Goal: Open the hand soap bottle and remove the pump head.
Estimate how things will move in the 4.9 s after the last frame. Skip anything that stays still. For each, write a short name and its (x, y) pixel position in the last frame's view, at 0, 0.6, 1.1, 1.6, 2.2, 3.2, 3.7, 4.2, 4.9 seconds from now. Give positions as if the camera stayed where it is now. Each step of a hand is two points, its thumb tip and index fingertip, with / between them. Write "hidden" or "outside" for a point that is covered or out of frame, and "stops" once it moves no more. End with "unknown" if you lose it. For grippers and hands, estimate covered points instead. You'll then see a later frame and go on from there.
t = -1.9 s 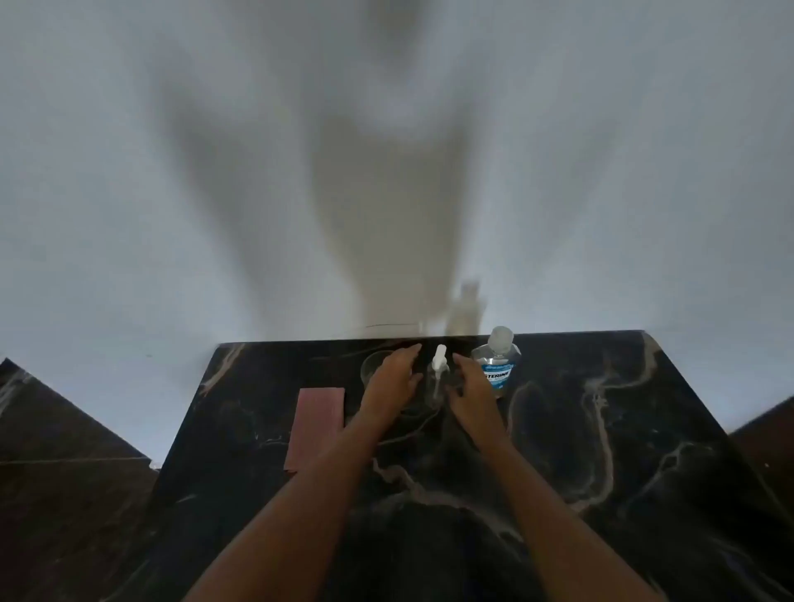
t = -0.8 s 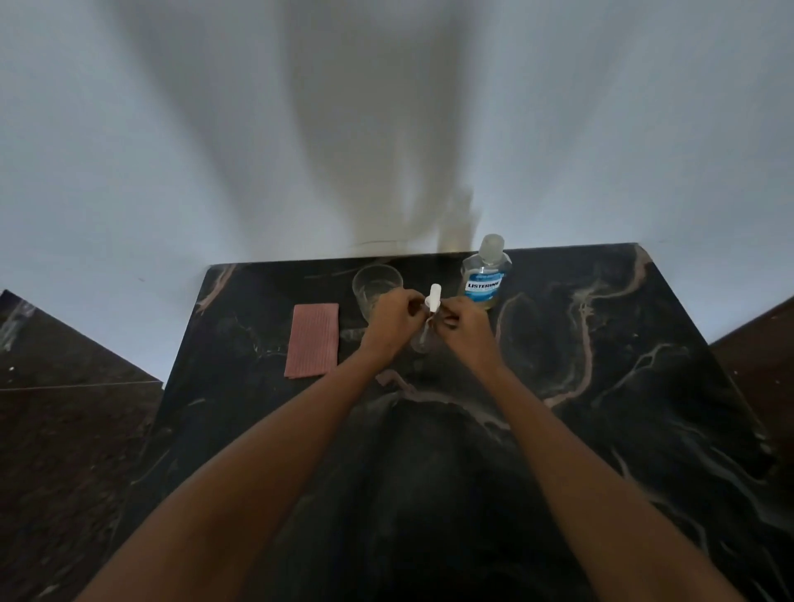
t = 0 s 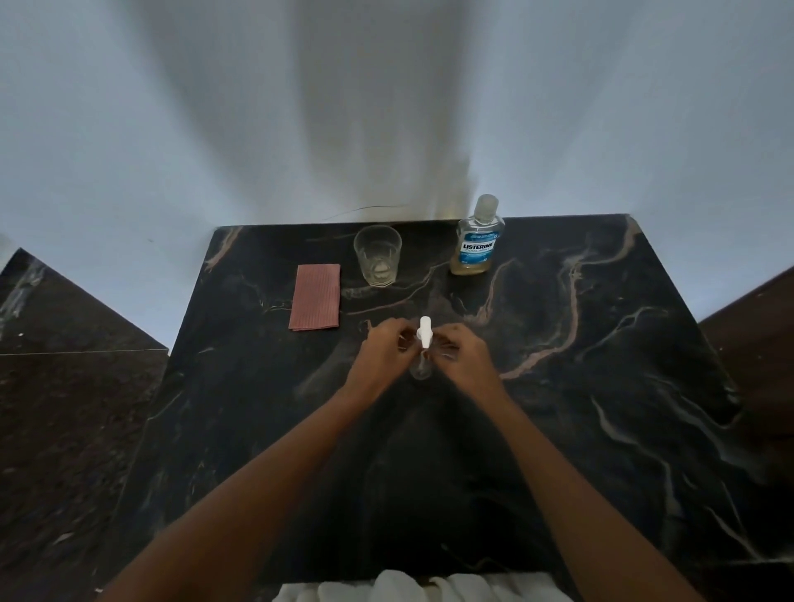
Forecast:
Listerine mouthwash bottle: (478, 245) (478, 245) (478, 245) (476, 243) (490, 300) (502, 369) stops
translucent white mouthwash cap: (486, 207) (486, 207) (486, 207) (486, 209) (503, 259) (516, 345) (515, 342) (513, 342) (512, 349)
left hand: (421, 341)/(418, 330) (411, 318)/(419, 313) (453, 233)/(446, 217) (472, 233)/(467, 222) (487, 286)/(481, 270) (496, 375)/(494, 346) (512, 376)/(504, 346) stops
right hand: (426, 350)/(427, 332) (459, 337)/(450, 317) (494, 245)/(506, 222) (486, 239)/(494, 215) (505, 286)/(512, 262) (517, 380)/(519, 341) (492, 336)/(516, 330) (496, 338)/(512, 328) (502, 358)/(493, 339)

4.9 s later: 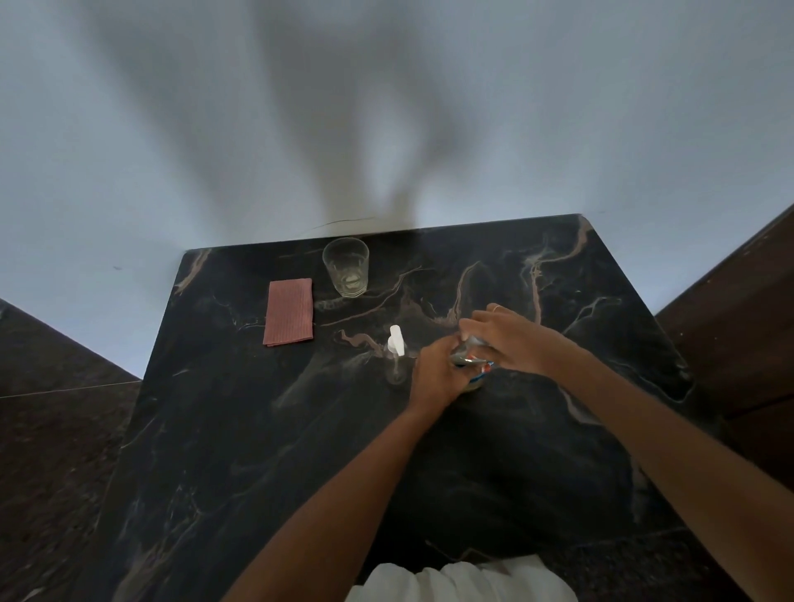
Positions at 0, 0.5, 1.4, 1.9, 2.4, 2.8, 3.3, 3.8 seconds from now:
left hand: (483, 366)/(467, 339) (484, 363)/(471, 336) (480, 362)/(471, 342) (494, 372)/(471, 334) (484, 372)/(479, 352) (484, 380)/(478, 357) (486, 381)/(479, 344) (484, 373)/(471, 332)
right hand: (468, 353)/(458, 336) (458, 319)/(489, 324) (457, 328)/(475, 317) (458, 320)/(485, 328) (469, 336)/(483, 335) (468, 339)/(482, 346) (479, 356)/(468, 329) (473, 346)/(463, 325)

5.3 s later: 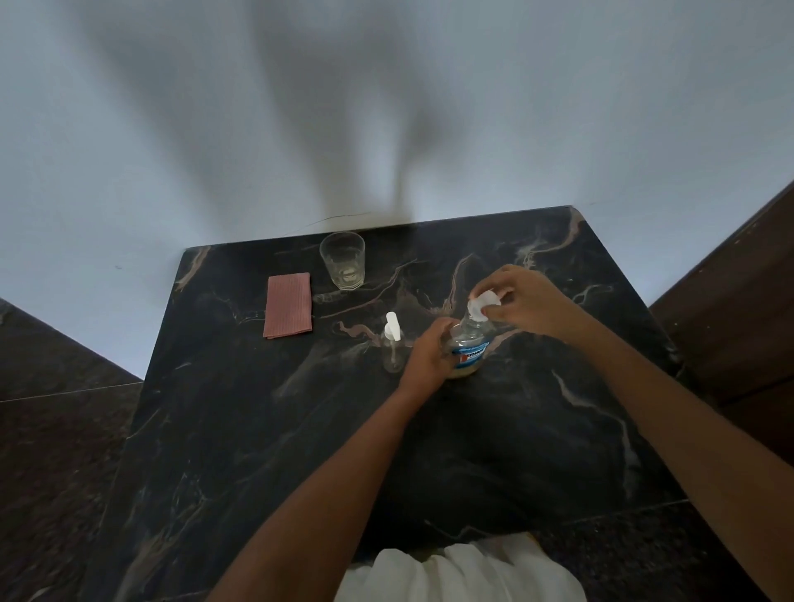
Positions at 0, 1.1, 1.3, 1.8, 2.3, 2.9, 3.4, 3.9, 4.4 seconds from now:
small clear hand soap bottle: (393, 356) (393, 356) (393, 356) (393, 356) (384, 354) (383, 354) (386, 378) (402, 371) (391, 372)
white pump head with tube: (392, 328) (392, 328) (392, 328) (392, 328) (392, 329) (398, 318) (404, 322) stops
Listerine mouthwash bottle: (468, 348) (468, 348) (468, 350) (452, 335) stops
translucent white mouthwash cap: (484, 305) (518, 384) stops
left hand: (458, 355)/(458, 324) (454, 362)/(451, 326) (448, 366)/(438, 328) (406, 379)/(404, 370) (398, 348)/(396, 329) (412, 355)/(406, 327) (408, 378)/(413, 350) (420, 361)/(418, 329) (408, 370)/(406, 335)
right hand: (478, 308)/(472, 291) (515, 398)/(523, 370) (520, 398)/(529, 371) (418, 364)/(414, 348) (384, 341)/(390, 328) (380, 326)/(389, 334) (392, 334)/(399, 319) (393, 325)/(407, 306) (402, 326)/(416, 301)

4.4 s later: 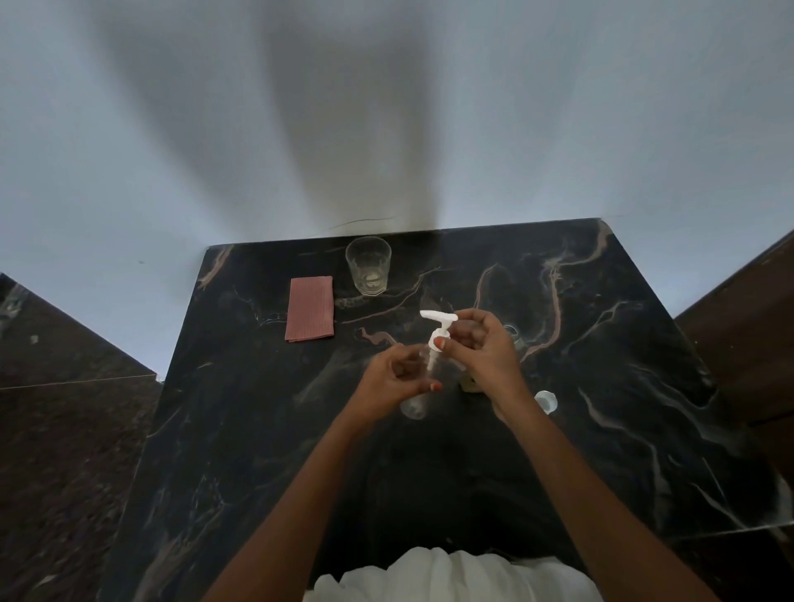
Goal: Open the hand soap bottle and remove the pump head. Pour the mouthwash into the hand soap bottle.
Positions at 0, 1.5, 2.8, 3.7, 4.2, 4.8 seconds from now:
small clear hand soap bottle: (419, 386) (415, 381) (416, 387) (425, 374) (421, 367) (422, 353)
white pump head with tube: (439, 333) (474, 313) (520, 429) stops
Listerine mouthwash bottle: (486, 365) (486, 365) (486, 365) (502, 358) (497, 356) (511, 302)
left hand: (438, 385)/(436, 348) (435, 388)/(429, 348) (434, 391)/(426, 356) (440, 381)/(433, 347) (437, 373)/(430, 340) (438, 363)/(433, 320)
right hand: (435, 340)/(450, 315) (464, 318)/(466, 302) (521, 423)/(535, 426) (486, 394)/(511, 331) (482, 380)/(494, 346) (486, 331)/(499, 295)

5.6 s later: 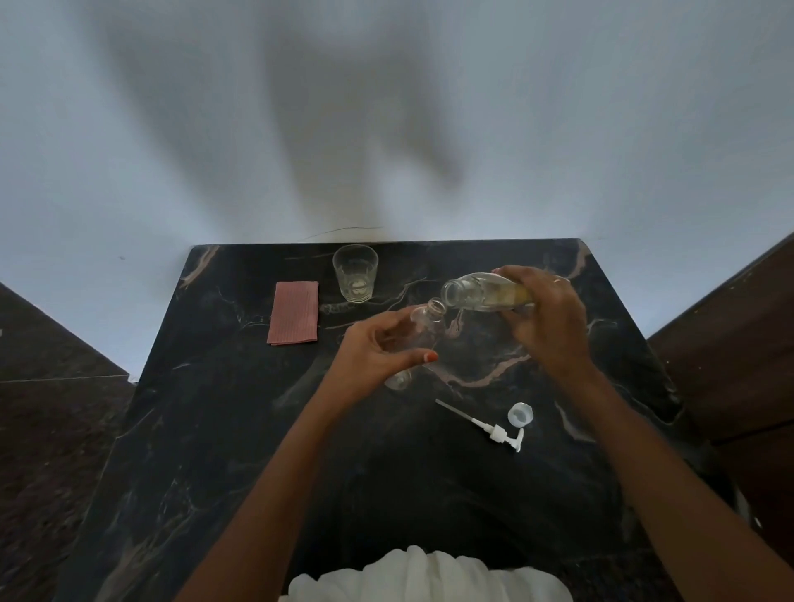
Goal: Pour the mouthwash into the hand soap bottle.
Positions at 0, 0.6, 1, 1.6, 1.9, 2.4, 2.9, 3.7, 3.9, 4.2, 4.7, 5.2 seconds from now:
Listerine mouthwash bottle: (499, 293) (516, 288) (525, 285) (527, 278) (529, 275) (530, 273) (533, 272) (538, 271) (540, 270) (543, 269) (544, 265) (547, 263)
left hand: (435, 356)/(431, 306) (440, 358)/(433, 305) (442, 357)/(435, 310) (443, 357)/(435, 304) (443, 357)/(436, 303) (446, 358)/(440, 304) (446, 357)/(439, 304) (445, 361)/(440, 308) stops
right hand: (489, 309)/(500, 270) (502, 300)/(515, 264) (510, 292)/(520, 257) (512, 282)/(522, 251) (511, 282)/(522, 251) (516, 279)/(523, 249) (517, 278)/(524, 248) (522, 275)/(531, 246) (525, 273)/(533, 245) (526, 272)/(535, 244) (527, 268)/(539, 239) (530, 266)/(540, 238)

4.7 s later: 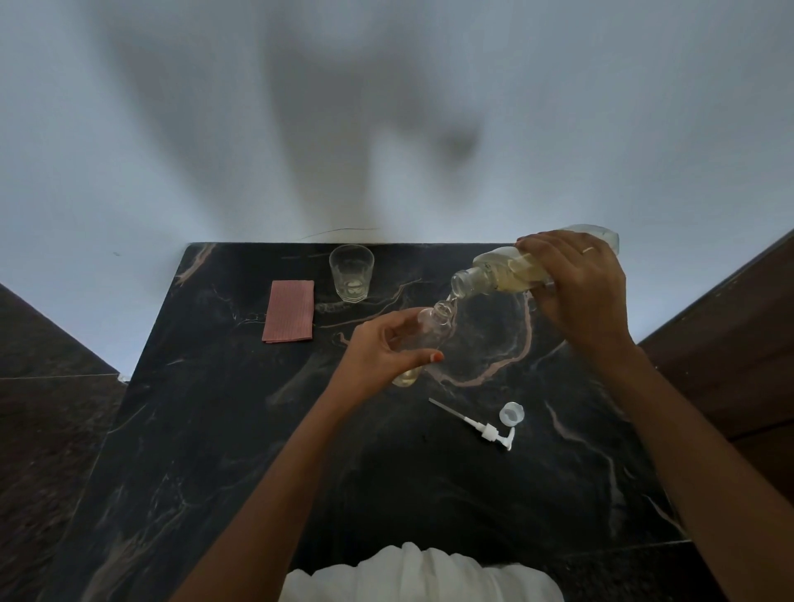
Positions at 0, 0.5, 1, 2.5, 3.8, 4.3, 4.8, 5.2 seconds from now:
Listerine mouthwash bottle: (535, 262) (538, 260) (540, 257) (547, 254) (554, 252) stops
right hand: (519, 267)/(531, 239) (522, 265)/(532, 238) (525, 263)/(535, 235) (528, 260)/(541, 233) (534, 257)/(546, 232) stops

